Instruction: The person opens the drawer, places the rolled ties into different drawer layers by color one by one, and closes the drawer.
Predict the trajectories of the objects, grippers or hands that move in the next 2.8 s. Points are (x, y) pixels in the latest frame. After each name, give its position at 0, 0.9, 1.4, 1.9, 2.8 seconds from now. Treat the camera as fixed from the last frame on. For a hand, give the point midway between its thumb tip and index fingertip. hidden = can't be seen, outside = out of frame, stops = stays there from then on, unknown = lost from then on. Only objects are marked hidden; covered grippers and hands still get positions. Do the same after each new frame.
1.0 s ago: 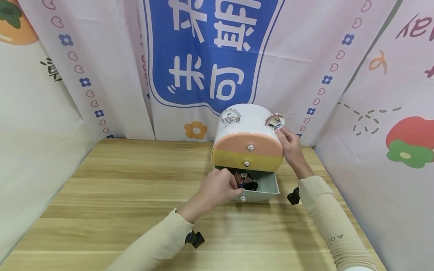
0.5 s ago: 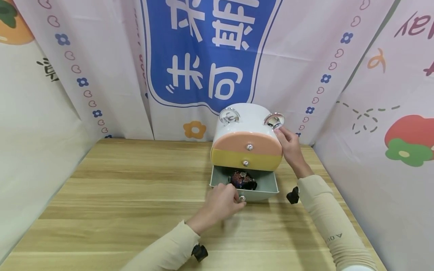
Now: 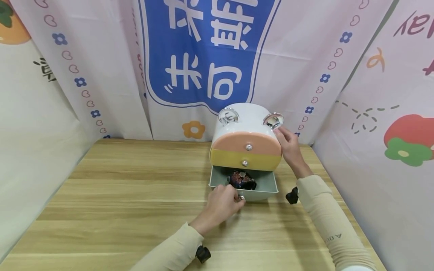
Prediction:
pale green drawer: (244, 190) (243, 184) (243, 179) (243, 176) (243, 174)
left hand: (234, 205) (234, 194) (235, 189) (235, 184) (235, 181)

